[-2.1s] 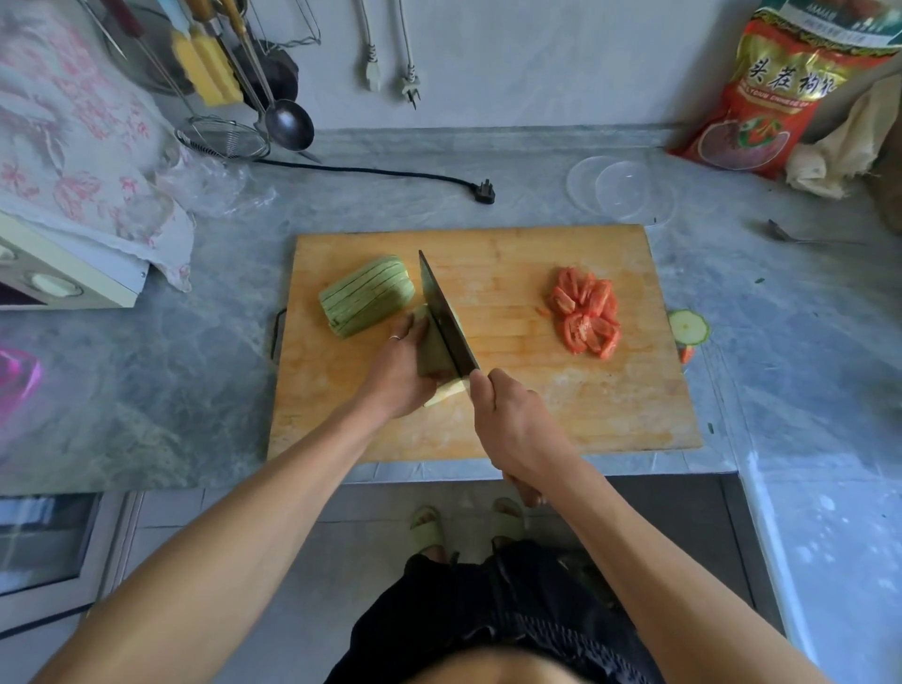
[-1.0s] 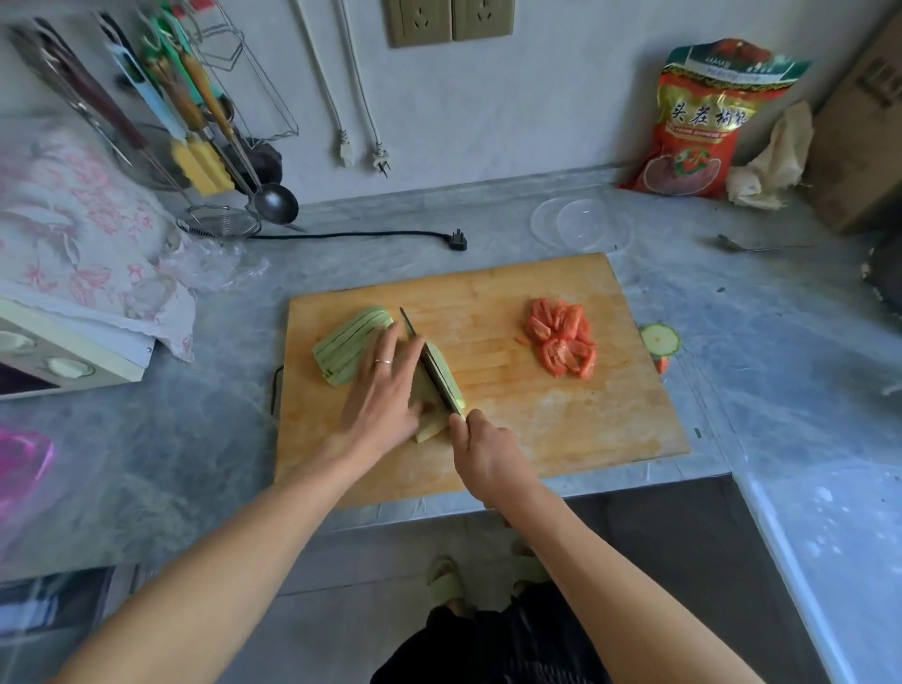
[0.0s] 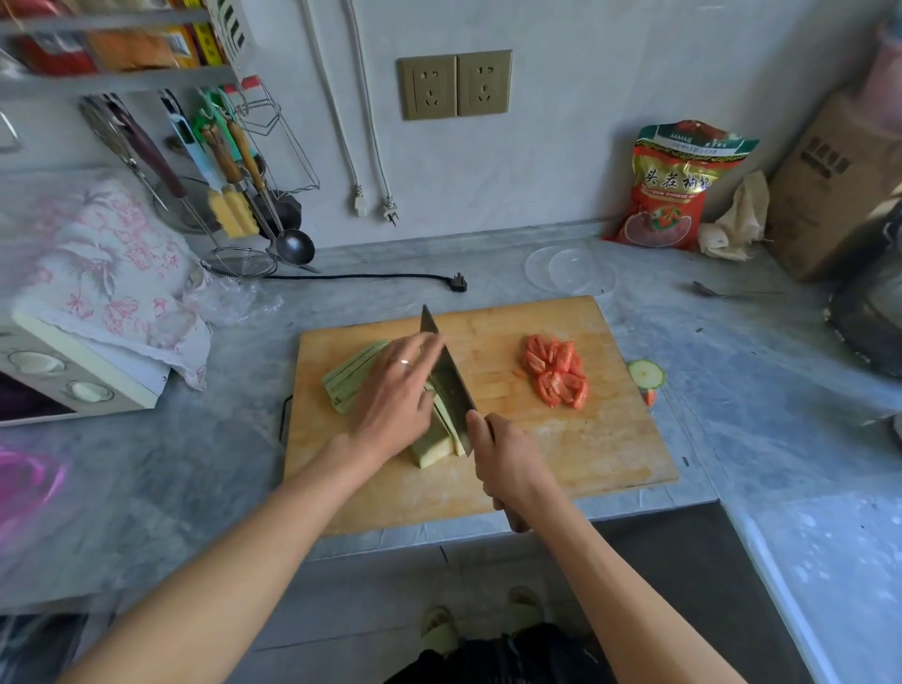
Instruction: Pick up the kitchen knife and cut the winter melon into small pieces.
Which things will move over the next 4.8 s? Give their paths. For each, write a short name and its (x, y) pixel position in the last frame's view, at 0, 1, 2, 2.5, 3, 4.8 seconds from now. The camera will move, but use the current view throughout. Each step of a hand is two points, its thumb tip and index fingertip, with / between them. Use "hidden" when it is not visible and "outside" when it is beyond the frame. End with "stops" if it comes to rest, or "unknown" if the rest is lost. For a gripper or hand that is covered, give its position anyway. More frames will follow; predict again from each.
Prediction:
kitchen cleaver: (451, 386) (422, 397) (422, 396) (419, 392) (421, 391) (427, 404)
left hand: (427, 391)/(440, 340) (438, 437)/(423, 391) (432, 434)/(421, 396) (438, 438)/(419, 398) (430, 440)/(418, 391) (433, 444)/(414, 385)
right hand: (473, 409)/(475, 447) (446, 430)/(459, 465) (444, 430)/(457, 462) (444, 432)/(451, 451) (447, 429)/(460, 457) (449, 448)/(458, 471)

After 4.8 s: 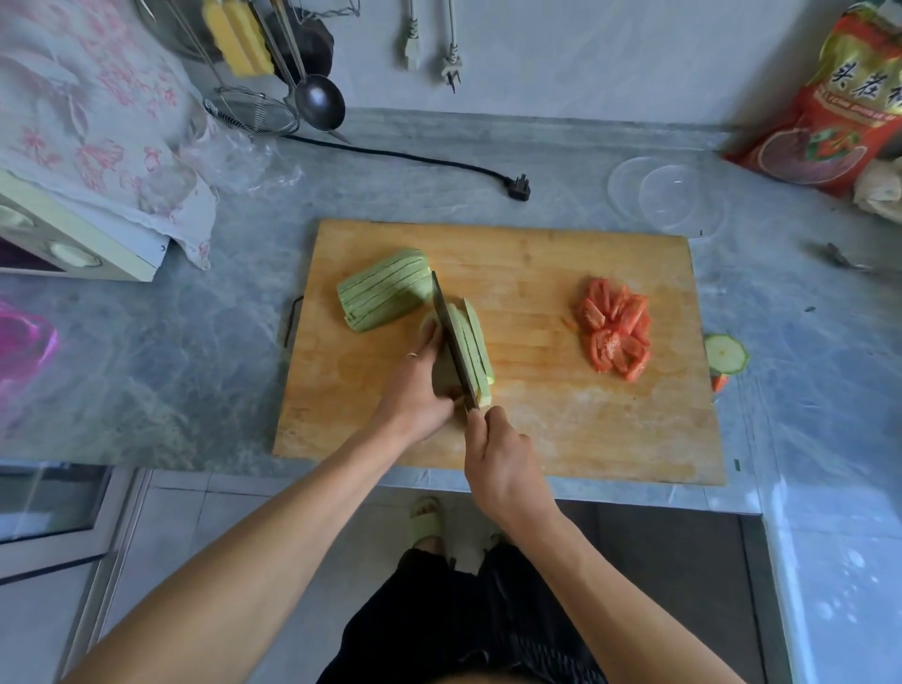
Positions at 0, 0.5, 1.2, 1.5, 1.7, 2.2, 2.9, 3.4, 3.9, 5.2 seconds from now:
kitchen cleaver: (455, 353) (453, 352) (463, 383) (459, 379) (469, 365) (444, 360) (426, 349) (430, 349) (444, 355) (447, 373)
pale green winter melon chunk: (461, 354) (461, 355) (455, 379) (455, 379) (455, 379) (447, 362) (455, 355) (457, 353) (462, 354) (463, 367)
left hand: (453, 392)/(444, 319) (450, 394)/(442, 321) (441, 350)/(458, 363) (440, 350)/(463, 358) (448, 341)/(487, 307) (453, 387)/(442, 347) (450, 393)/(450, 353) (443, 385)/(444, 345) (460, 397)/(454, 349) (461, 410)/(451, 352)
right hand: (472, 411)/(477, 439) (487, 412)/(484, 431) (473, 410)/(479, 432) (472, 406)/(482, 433) (489, 399)/(486, 436) (469, 404)/(475, 442) (448, 402)/(460, 435) (448, 403)/(463, 431) (467, 413)/(478, 447) (465, 425)/(472, 446)

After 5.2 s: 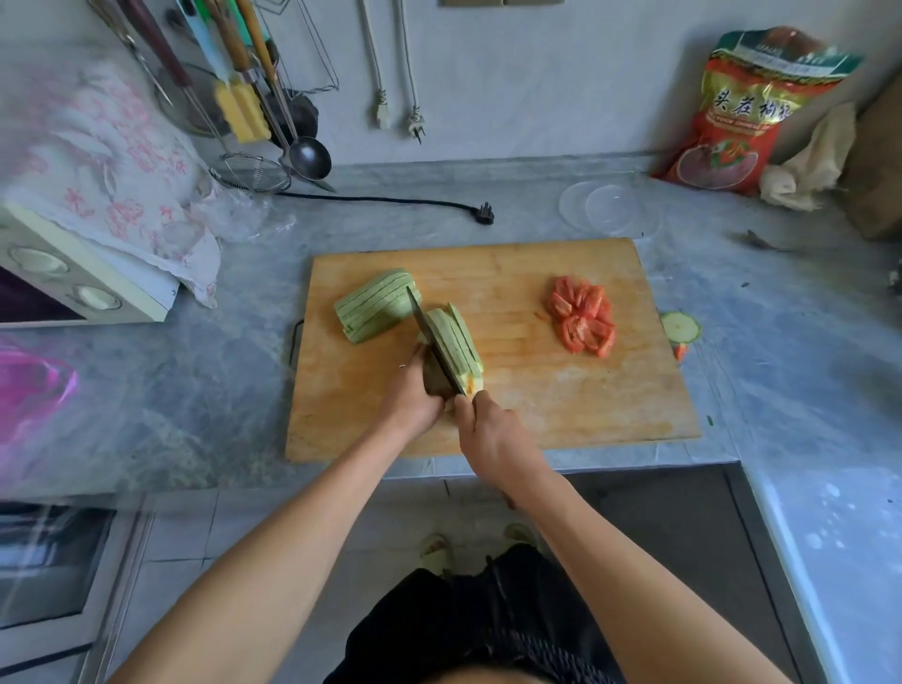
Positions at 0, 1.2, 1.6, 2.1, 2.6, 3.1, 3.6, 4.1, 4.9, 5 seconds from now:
kitchen cleaver: (438, 353) (432, 349) (426, 358) (425, 355) (424, 354) (420, 355) (423, 364) (418, 354) (435, 388) (432, 391)
left hand: (454, 391)/(441, 343) (434, 385)/(424, 359) (437, 391)/(443, 365) (430, 395)/(433, 358) (430, 397)/(431, 355) (425, 405)/(424, 351) (426, 411)/(424, 353) (427, 403)/(431, 353) (414, 379)/(421, 376) (407, 383)/(423, 378)
right hand: (459, 395)/(468, 418) (462, 381)/(468, 418) (459, 396)/(471, 435) (454, 398)/(463, 432) (450, 394)/(460, 425) (447, 400)/(455, 429) (447, 413)/(460, 437) (450, 395)/(458, 432) (446, 403)/(465, 432) (441, 403)/(463, 431)

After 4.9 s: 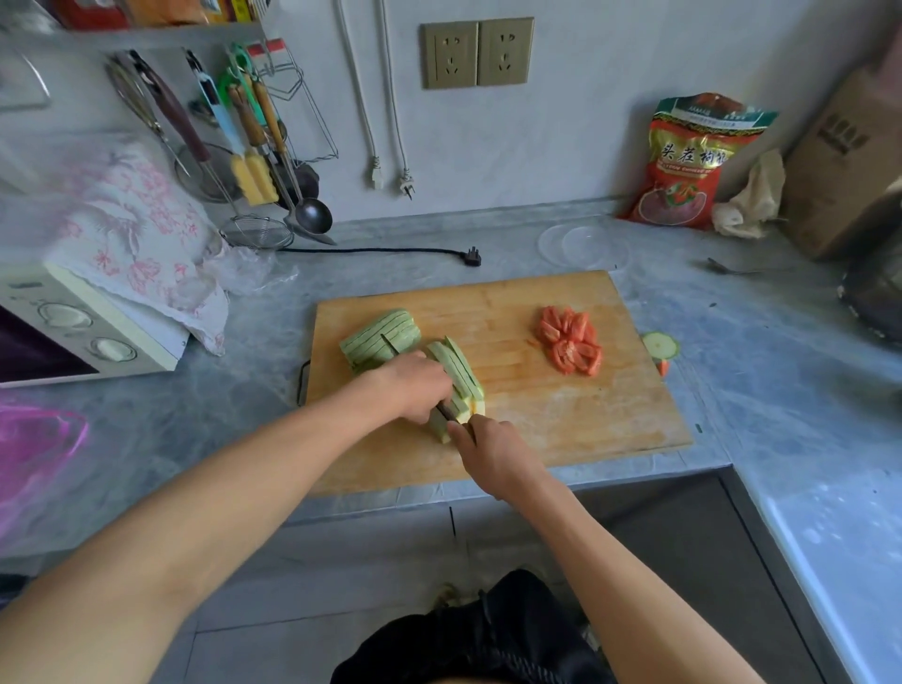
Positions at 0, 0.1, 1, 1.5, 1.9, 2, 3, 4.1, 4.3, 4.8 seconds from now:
kitchen cleaver: (443, 408) (440, 410) (459, 331) (487, 323) (492, 326) (496, 323) (465, 338) (452, 296) (455, 299) (463, 337)
pale green winter melon chunk: (454, 385) (454, 385) (454, 385) (446, 385) (449, 391) (449, 391) (452, 378) (437, 375) (437, 375) (445, 371)
sliced green winter melon chunk: (379, 340) (379, 340) (379, 340) (379, 340) (379, 340) (379, 340) (379, 340) (354, 360) (368, 341) (346, 359)
left hand: (421, 404)/(427, 402) (415, 408)/(429, 404) (392, 385)/(395, 354) (410, 384)/(450, 333) (440, 419)/(473, 366) (451, 421)/(465, 362) (478, 396)/(433, 358) (379, 346)/(335, 329) (390, 332)/(359, 305) (469, 399)/(432, 358)
right hand: (454, 421)/(473, 447) (449, 421)/(471, 447) (483, 360)/(487, 397) (509, 347)/(515, 381) (516, 354)/(521, 388) (520, 352)/(524, 386) (497, 376)/(516, 400) (479, 317)/(488, 348) (483, 322)/(495, 353) (497, 361)/(514, 393)

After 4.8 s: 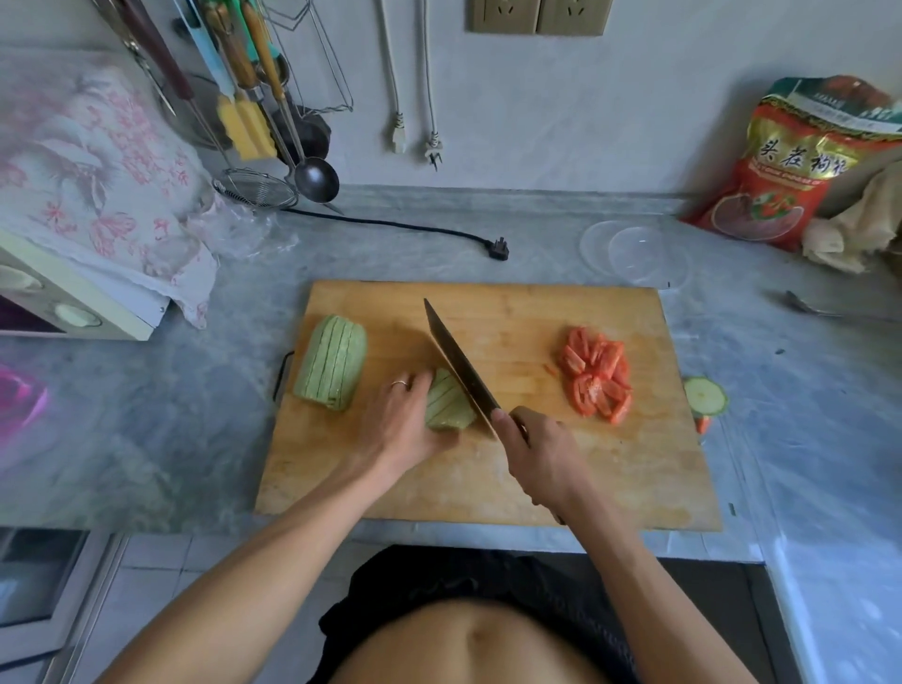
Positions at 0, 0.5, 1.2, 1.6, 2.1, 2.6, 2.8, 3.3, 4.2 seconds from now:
kitchen cleaver: (464, 369) (430, 375) (434, 363) (437, 358) (432, 359) (450, 352) (449, 357) (430, 369) (439, 351)
pale green winter melon chunk: (438, 402) (390, 408) (412, 398) stops
left hand: (462, 435)/(428, 377) (421, 427)/(377, 374) (444, 407)/(398, 368) (435, 411)/(403, 376) (434, 411)/(404, 375) (437, 414)/(405, 376) (436, 410)/(402, 374) (437, 406)/(399, 377) (443, 411)/(385, 378)
right hand: (499, 408)/(514, 447) (470, 409)/(491, 446) (482, 395)/(504, 422) (489, 395)/(507, 426) (487, 392)/(515, 426) (498, 387)/(523, 424) (496, 384)/(521, 417) (476, 407)/(490, 428) (477, 383)/(490, 411)

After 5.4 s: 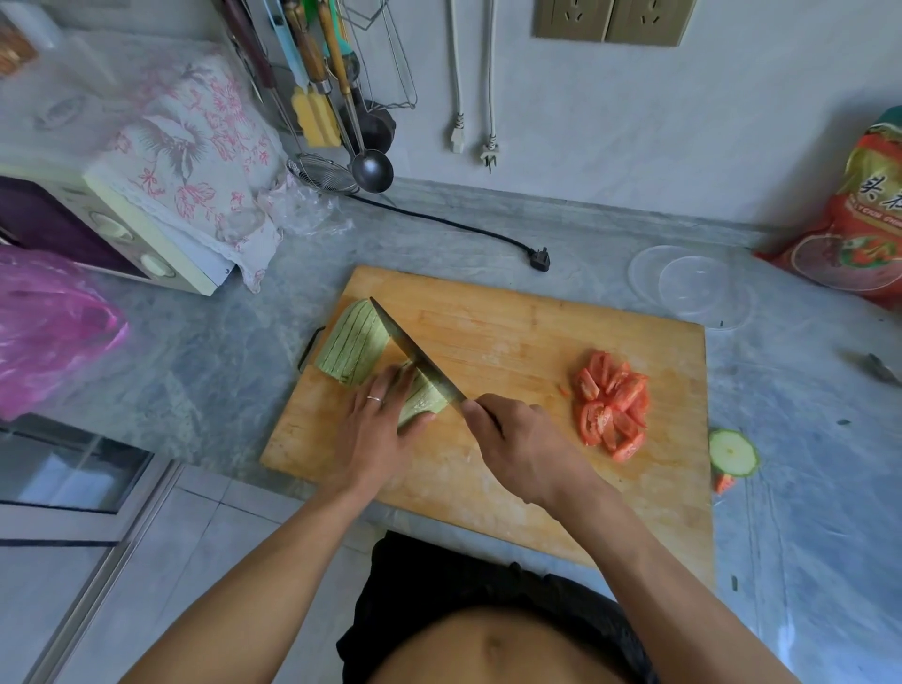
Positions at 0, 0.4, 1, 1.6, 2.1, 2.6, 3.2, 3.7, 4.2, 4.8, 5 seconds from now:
right hand: (467, 402)/(490, 443) (457, 401)/(480, 439) (453, 400)/(470, 419) (463, 397)/(477, 420) (480, 378)/(487, 407) (461, 402)/(477, 430) (459, 404)/(480, 435) (459, 398)/(476, 421) (466, 393)/(478, 417) (448, 403)/(465, 418) (461, 413)/(479, 431)

